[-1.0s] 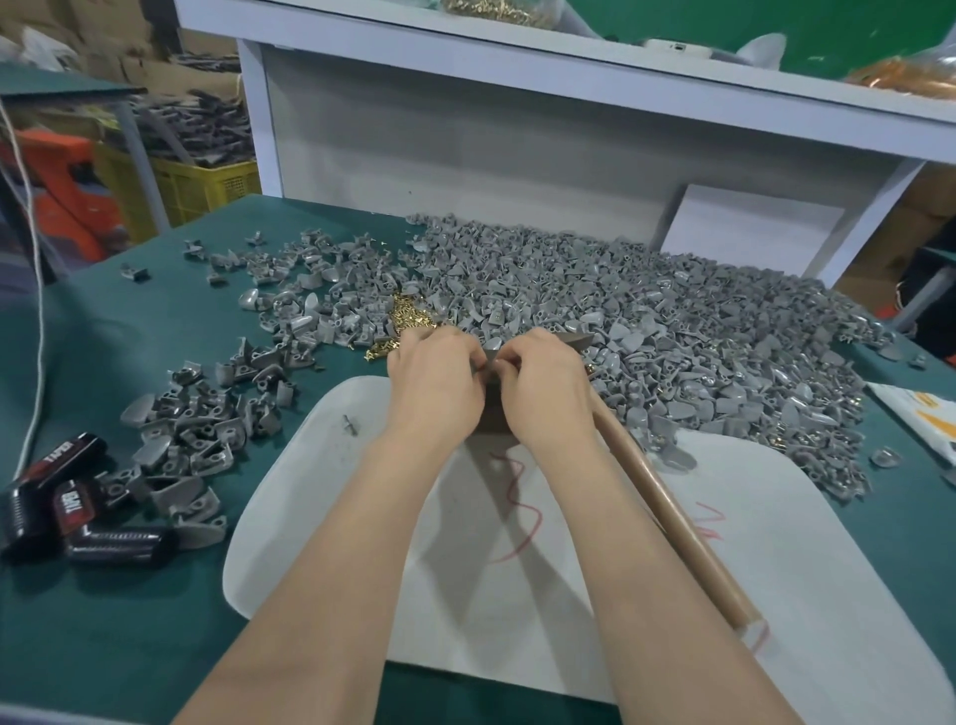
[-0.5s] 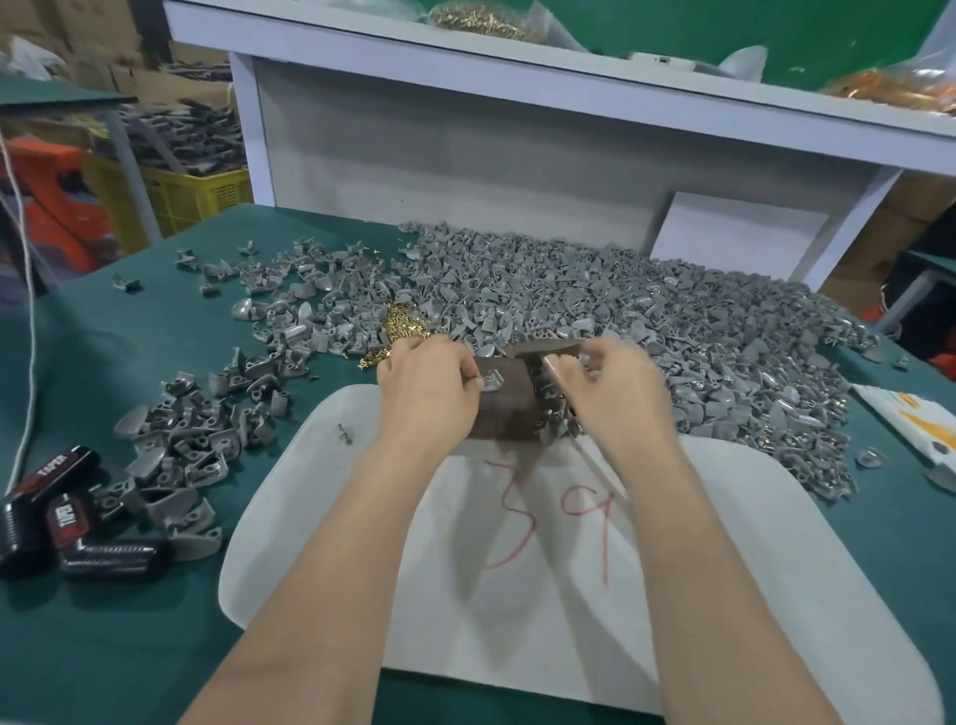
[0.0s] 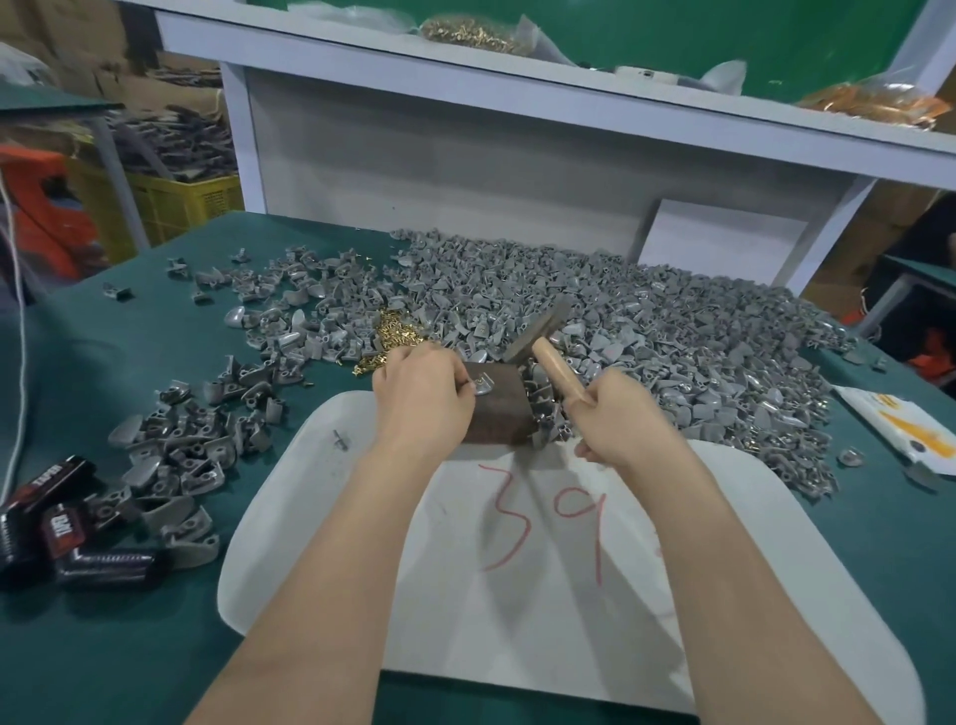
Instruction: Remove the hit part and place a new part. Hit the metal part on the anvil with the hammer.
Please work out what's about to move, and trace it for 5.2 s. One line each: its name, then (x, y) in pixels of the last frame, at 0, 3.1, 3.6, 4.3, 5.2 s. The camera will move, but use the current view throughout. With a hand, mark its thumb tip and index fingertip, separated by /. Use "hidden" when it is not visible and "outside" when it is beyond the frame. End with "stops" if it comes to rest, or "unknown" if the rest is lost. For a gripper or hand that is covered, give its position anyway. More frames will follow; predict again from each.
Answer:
wooden-handled hammer: (565, 377) hidden hidden (626, 483) (626, 483)
small grey metal clip: hidden (434, 310) (482, 343) (290, 308) (486, 386)
left hand: (465, 373)/(466, 384) (403, 299)/(410, 272) (464, 345)/(474, 341) (290, 306)/(289, 311) (471, 374)/(475, 374)
right hand: (572, 394)/(580, 403) (430, 315)/(424, 307) (495, 347)/(488, 329) (383, 371)/(380, 362) (508, 370)/(493, 357)

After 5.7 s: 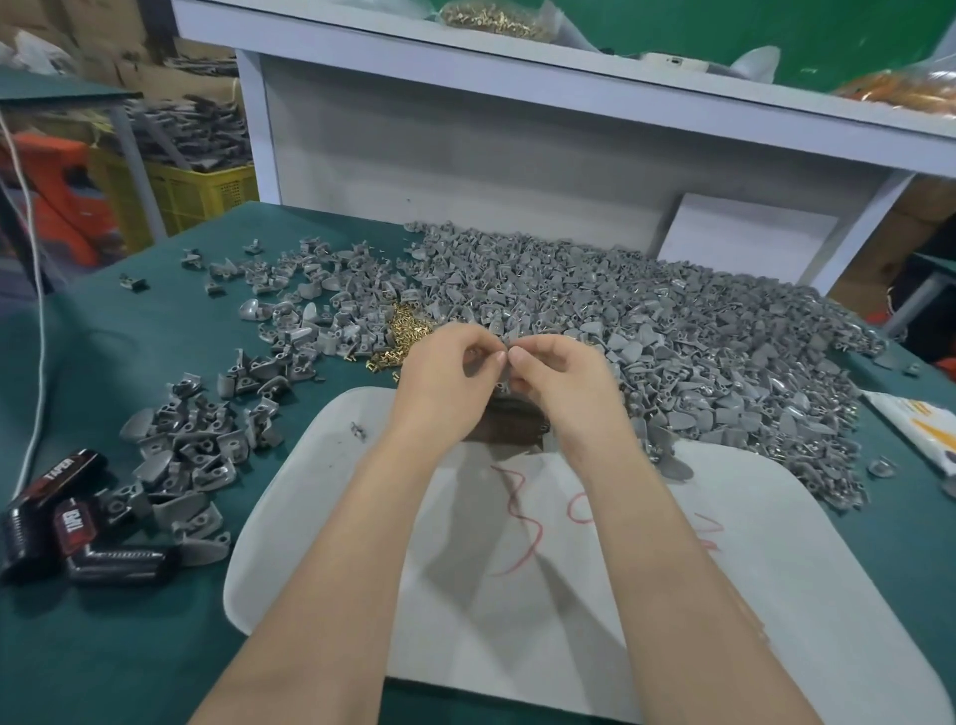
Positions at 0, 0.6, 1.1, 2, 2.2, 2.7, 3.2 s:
wooden-handled hammer: (653, 497) (653, 497) (653, 497) (653, 497) (653, 497) (579, 385) (591, 408)
small grey metal clip: (505, 353) (493, 381) (493, 374) (492, 379) (492, 379) (498, 383) (490, 387)
left hand: (498, 354)/(508, 358) (487, 373)/(489, 373) (485, 370)/(489, 372) (481, 372)/(486, 376) (477, 375)/(488, 379) (482, 371)/(487, 380) (474, 375)/(481, 380)
right hand: (509, 355)/(503, 346) (504, 370)/(498, 374) (504, 375)/(494, 376) (511, 372)/(499, 376) (511, 372)/(500, 374) (579, 412)/(594, 421) (573, 415)/(538, 338)

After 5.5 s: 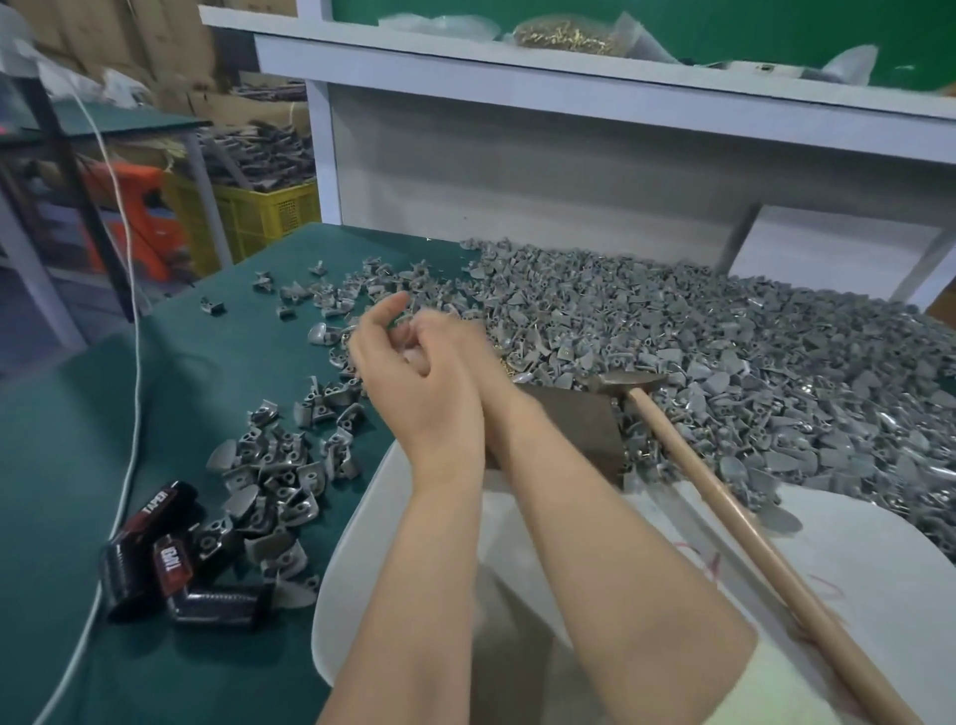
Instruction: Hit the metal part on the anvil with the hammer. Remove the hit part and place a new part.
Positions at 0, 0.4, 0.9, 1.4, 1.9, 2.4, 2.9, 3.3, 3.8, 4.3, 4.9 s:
small grey metal clip: hidden (558, 352) (421, 305) (412, 312) (524, 324) (598, 393) (581, 417) (567, 409) (568, 409) (567, 414) (570, 420)
left hand: (419, 324)/(408, 290) (572, 359)/(574, 334) (415, 312)/(414, 307) (404, 315)/(406, 317) (511, 324)/(514, 322) (588, 386)/(590, 381) (569, 397)/(571, 389) (556, 406)/(564, 411) (554, 406)/(562, 415) (564, 404)/(560, 403) (563, 405)/(564, 409)
right hand: (427, 335)/(423, 333) (580, 344)/(563, 346) (458, 378)/(452, 380) (422, 367)/(422, 380) (548, 324)/(539, 329) (616, 387)/(614, 368) (592, 389)/(583, 393) (587, 401)/(579, 404) (583, 401)/(574, 406) (577, 407)/(567, 402) (579, 403)/(573, 409)

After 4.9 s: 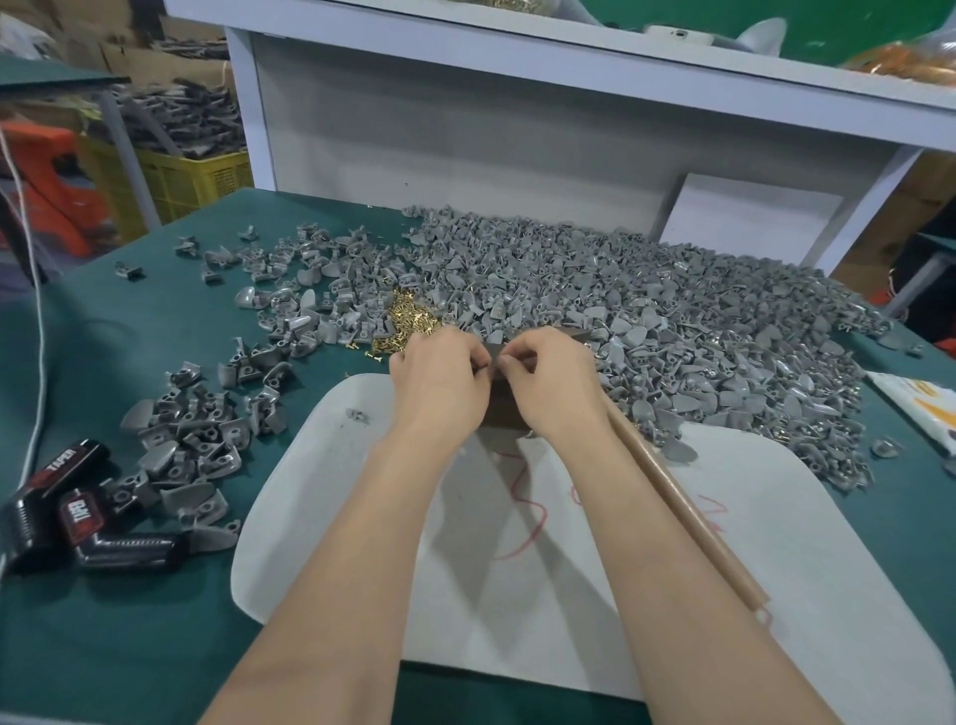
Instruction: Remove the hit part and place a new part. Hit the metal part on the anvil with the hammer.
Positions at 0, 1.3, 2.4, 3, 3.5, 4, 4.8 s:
wooden-handled hammer: (660, 477) (598, 384) (583, 369) (568, 338) (568, 333) (596, 392) (627, 373)
small grey metal clip: (494, 371) (492, 369) (497, 368) (473, 335) (535, 344) (518, 359) (526, 366)
left hand: (487, 357)/(490, 361) (479, 358)/(487, 366) (476, 349)/(485, 359) (487, 329)/(486, 328) (525, 356)/(534, 332) (510, 349)/(527, 326) (528, 361)/(522, 367)
right hand: (503, 355)/(497, 361) (588, 400)/(565, 329) (588, 379)/(585, 365) (564, 355)/(583, 333) (537, 352)/(531, 361) (593, 404)/(624, 408) (627, 388)/(628, 397)

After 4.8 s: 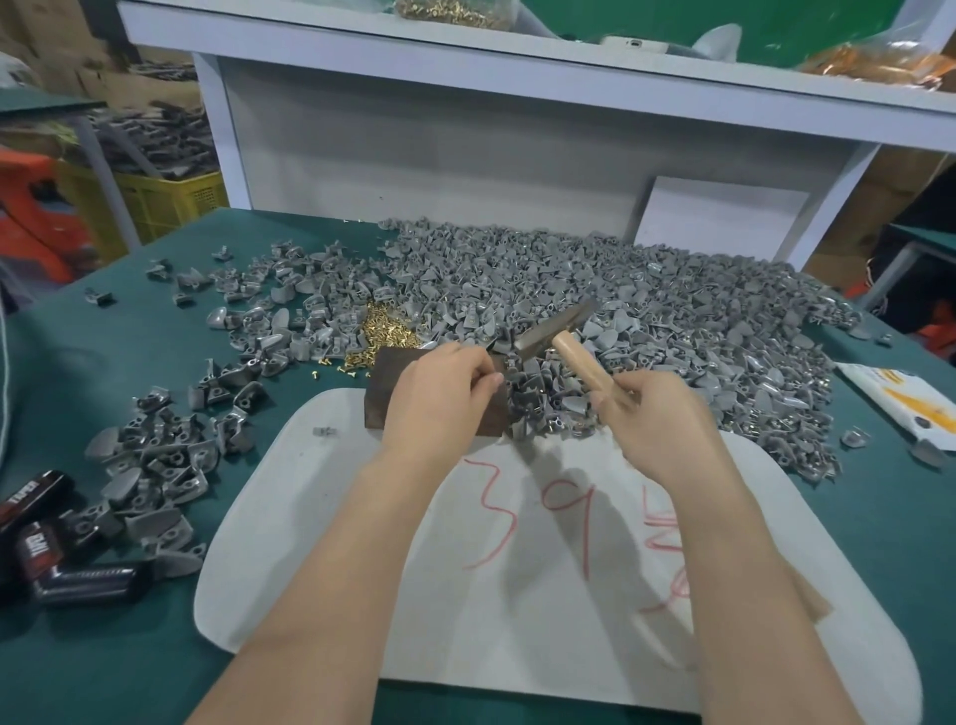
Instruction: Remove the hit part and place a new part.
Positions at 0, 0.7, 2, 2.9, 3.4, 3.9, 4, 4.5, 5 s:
wooden-handled hammer: (595, 377) (595, 397) (590, 402) (653, 497) stops
small grey metal clip: (494, 374) (491, 377) (480, 385) (469, 370) stops
left hand: (496, 369)/(491, 375) (480, 376)/(482, 376) (477, 382)/(475, 387) (454, 371)/(468, 365) stops
right hand: (595, 391)/(597, 400) (586, 404)/(568, 350) (586, 413)/(567, 359) (476, 362)/(467, 366) (483, 366)/(475, 370) (479, 365)/(471, 372) (476, 369)/(468, 369) (480, 366)/(470, 360) (481, 365)/(474, 372)

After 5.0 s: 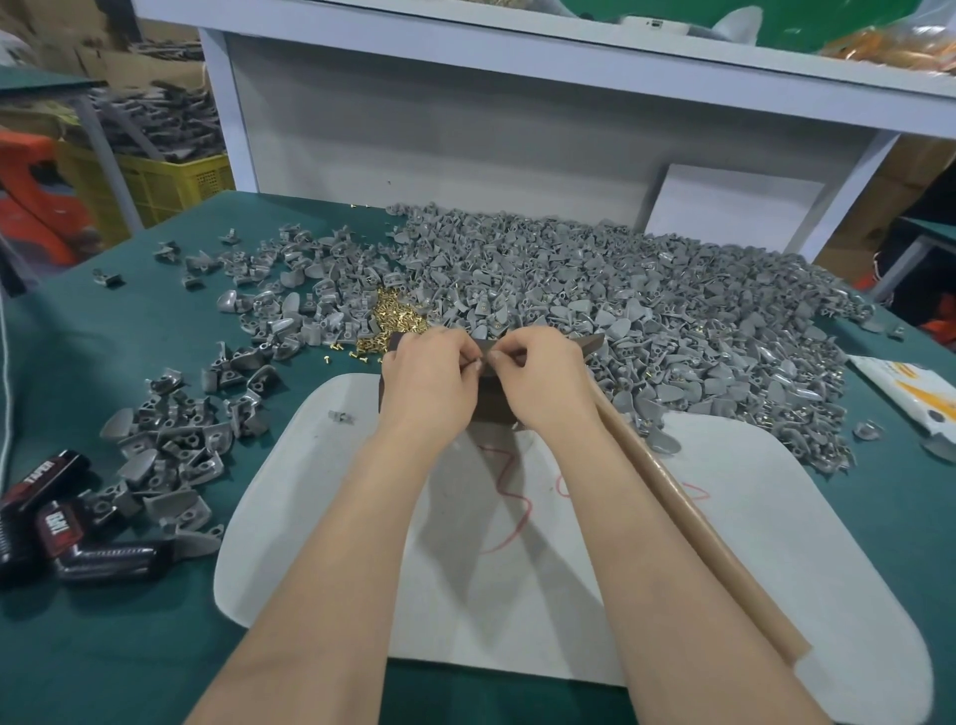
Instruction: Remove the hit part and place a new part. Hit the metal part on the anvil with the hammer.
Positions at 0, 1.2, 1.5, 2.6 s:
wooden-handled hammer: (669, 490) (669, 490) (585, 385) (573, 301)
right hand: (495, 352)/(488, 359) (538, 334)/(526, 333) (580, 396)/(595, 409) (564, 327)/(547, 254)

